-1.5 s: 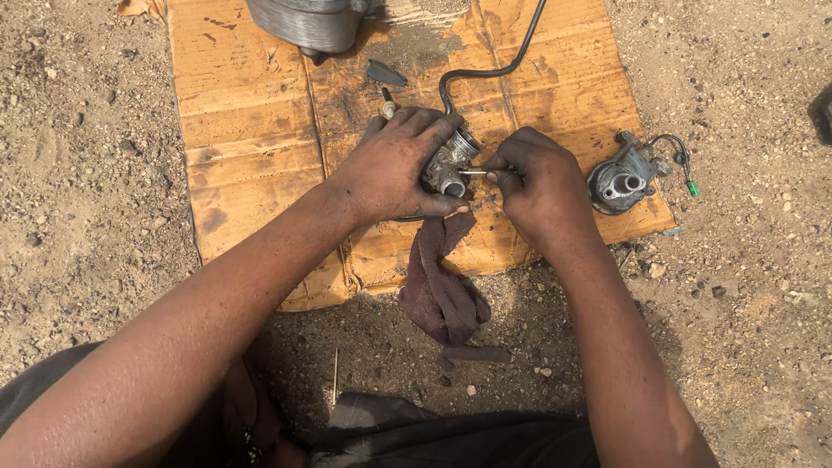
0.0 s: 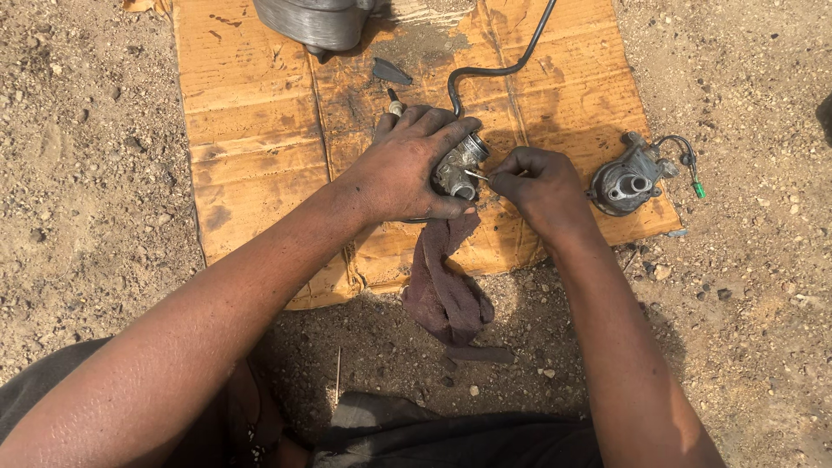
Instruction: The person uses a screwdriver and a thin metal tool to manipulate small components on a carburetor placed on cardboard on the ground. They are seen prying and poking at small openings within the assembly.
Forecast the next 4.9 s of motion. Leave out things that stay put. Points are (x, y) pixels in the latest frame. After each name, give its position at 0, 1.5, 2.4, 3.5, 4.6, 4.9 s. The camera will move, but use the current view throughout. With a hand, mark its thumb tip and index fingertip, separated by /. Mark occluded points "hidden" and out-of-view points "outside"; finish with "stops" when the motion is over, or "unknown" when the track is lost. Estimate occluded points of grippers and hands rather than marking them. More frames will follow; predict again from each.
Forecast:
right hand: (497, 181)/(502, 186) (482, 179)/(502, 191) (488, 188)/(508, 195) (478, 179)/(498, 193) stops

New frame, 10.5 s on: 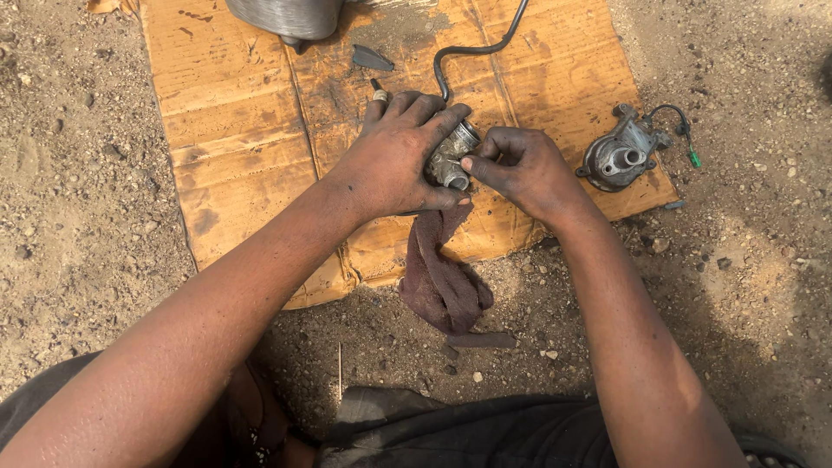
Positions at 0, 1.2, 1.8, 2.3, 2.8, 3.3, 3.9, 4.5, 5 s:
right hand: (463, 168)/(489, 176) (472, 166)/(492, 173) (474, 179)/(492, 176) (469, 187)/(485, 183) (471, 173)/(488, 163) (467, 190)/(483, 183) (466, 169)/(481, 157) (470, 166)/(484, 150) (478, 163)/(480, 141)

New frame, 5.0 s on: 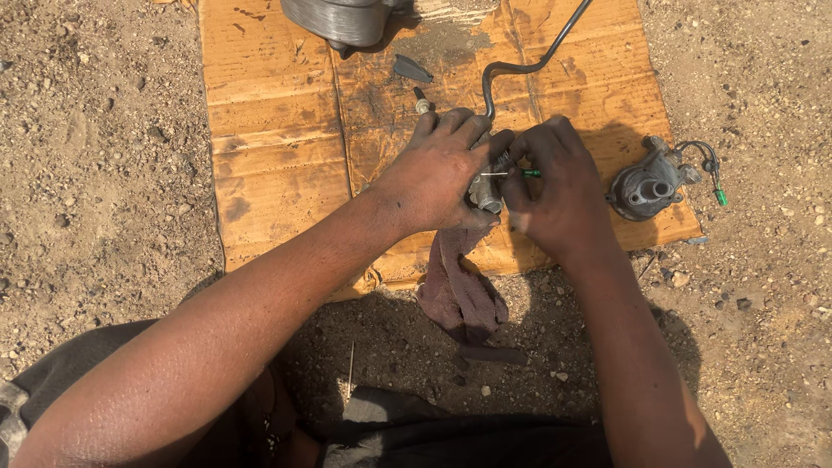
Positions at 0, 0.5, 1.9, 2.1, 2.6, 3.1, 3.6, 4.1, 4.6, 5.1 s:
small green-handled screwdriver: (515, 173) (515, 178) (526, 165) (526, 175) (523, 174) (528, 170) (525, 172) (534, 177) (528, 175) (530, 182)
left hand: (488, 230)/(500, 132) (479, 229)/(507, 135) (483, 224)/(500, 127) (488, 225)/(496, 124) (484, 222)/(500, 127) (491, 222)/(502, 95) (496, 216)/(498, 90) (500, 223)/(508, 96) (502, 220)/(508, 92) (483, 217)/(517, 98)
right hand: (518, 178)/(523, 157) (524, 153)/(527, 146) (523, 160)/(536, 143) (518, 180)/(518, 171) (516, 178)/(517, 173) (527, 170)/(537, 179) (521, 177)/(532, 175) (530, 180)/(544, 182) (515, 164)/(519, 174) (521, 172)/(532, 176)

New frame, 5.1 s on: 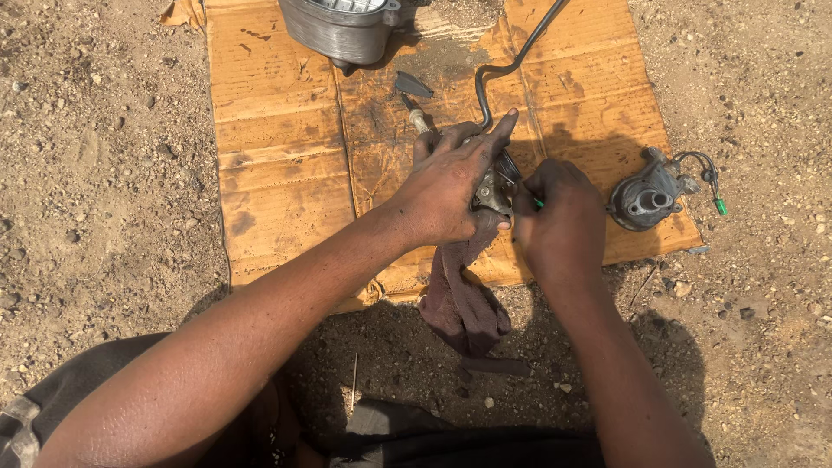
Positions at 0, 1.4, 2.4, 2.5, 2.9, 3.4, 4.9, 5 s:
small green-handled screwdriver: (528, 195) (524, 199) (541, 184) (545, 184) (541, 183) (536, 182) stops
left hand: (483, 230)/(512, 113) (494, 218)/(499, 114) (501, 224)/(510, 106) (502, 233)/(507, 107) (505, 219)/(507, 106) (501, 217)/(509, 106) stops
right hand: (519, 185)/(530, 189) (524, 201)/(532, 175) (534, 190)/(540, 188) (535, 191)/(541, 188) (527, 197)/(535, 192) (526, 198)/(531, 189) (524, 183)/(527, 176) (526, 185)/(530, 177)

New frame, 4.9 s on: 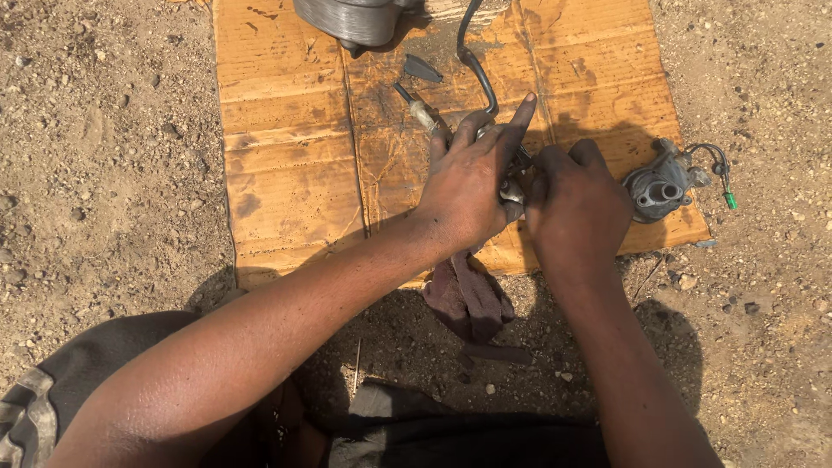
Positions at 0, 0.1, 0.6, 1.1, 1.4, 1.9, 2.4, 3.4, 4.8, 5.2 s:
metal carburetor with black hose: (491, 165) (490, 166) (482, 166) (467, 166) (467, 172) (462, 176) (449, 176) (458, 175) (463, 167) (460, 168)
small green-handled screwdriver: (543, 170) (543, 172) (558, 172) (581, 164) (553, 178) (545, 183) (521, 189) (506, 198) (521, 185) (503, 197)
left hand: (517, 202)/(526, 95) (513, 204)/(522, 95) (499, 216)/(506, 95) (486, 176)/(466, 99) (471, 193)/(472, 88) (437, 203)/(474, 100) (486, 185)/(467, 124) (472, 139)/(471, 134) (459, 134)/(467, 128) (456, 132)/(466, 128)
right hand: (536, 175)/(540, 168) (538, 177)/(543, 169) (552, 166)/(555, 162) (573, 165)/(575, 160) (547, 176)/(550, 165) (539, 182)/(541, 170) (520, 186)/(519, 176) (498, 204)/(494, 201) (519, 187)/(516, 170) (518, 211)/(501, 185)

